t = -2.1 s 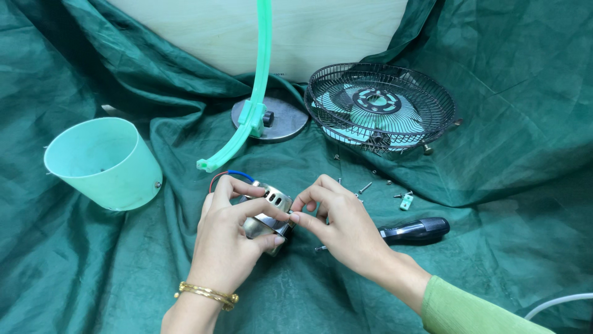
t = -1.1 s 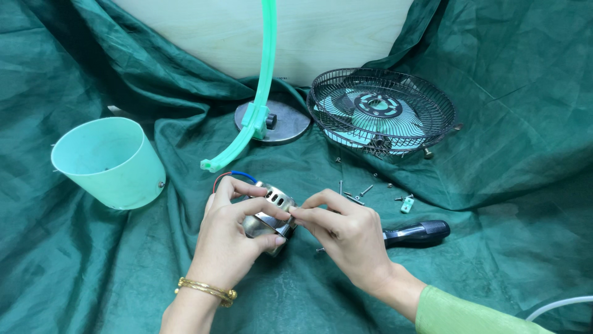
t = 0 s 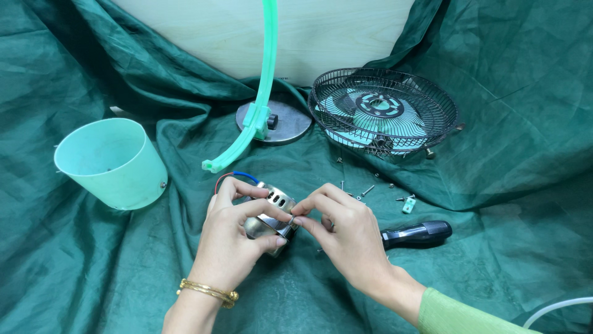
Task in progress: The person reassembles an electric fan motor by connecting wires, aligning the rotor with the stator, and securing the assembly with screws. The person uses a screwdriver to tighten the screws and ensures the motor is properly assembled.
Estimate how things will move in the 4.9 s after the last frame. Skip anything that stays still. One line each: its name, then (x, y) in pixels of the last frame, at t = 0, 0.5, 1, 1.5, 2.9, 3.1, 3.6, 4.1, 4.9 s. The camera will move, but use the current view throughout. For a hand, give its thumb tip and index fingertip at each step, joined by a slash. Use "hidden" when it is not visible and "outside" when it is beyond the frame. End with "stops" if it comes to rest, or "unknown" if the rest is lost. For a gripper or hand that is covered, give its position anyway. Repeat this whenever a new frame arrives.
right hand: (299, 223)/(300, 212) (298, 222)/(304, 213) (297, 222)/(302, 213) (300, 216)/(306, 199) (300, 221)/(296, 212) stops

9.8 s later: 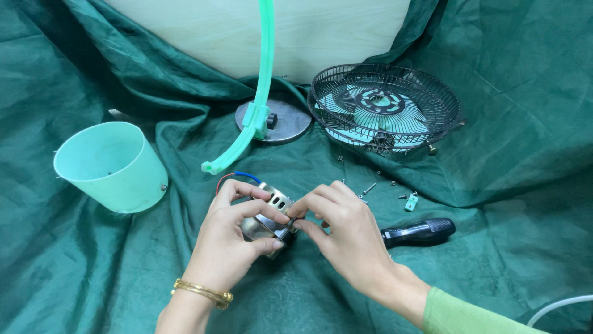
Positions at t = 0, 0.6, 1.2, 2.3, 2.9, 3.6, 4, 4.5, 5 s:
tiny silver nut: hidden hidden hidden hidden hidden (359, 194) (357, 198) (322, 191) (290, 215)
right hand: (298, 226)/(295, 217) (297, 224)/(297, 215) (301, 226)/(295, 217) (298, 228)/(308, 226) (334, 199)/(330, 190) (371, 185)/(368, 176) (361, 203)/(358, 195) (322, 195)/(323, 188) (292, 220)/(295, 209)

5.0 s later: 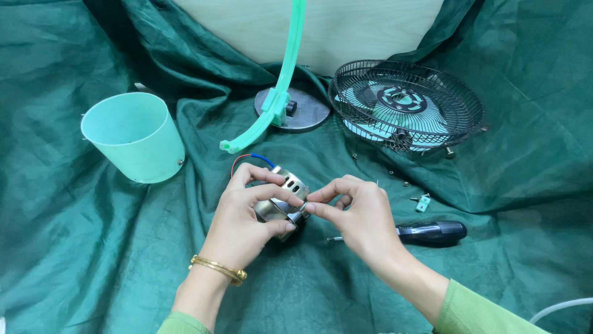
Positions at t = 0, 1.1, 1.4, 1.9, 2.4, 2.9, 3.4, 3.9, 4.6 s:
right hand: (309, 207)/(312, 197) (311, 210)/(314, 202) (311, 210)/(316, 203) (311, 209)/(315, 204) (310, 210)/(315, 199) (312, 211)/(313, 201) (314, 210)/(311, 200) (322, 216)/(308, 200) (334, 237)/(334, 228)

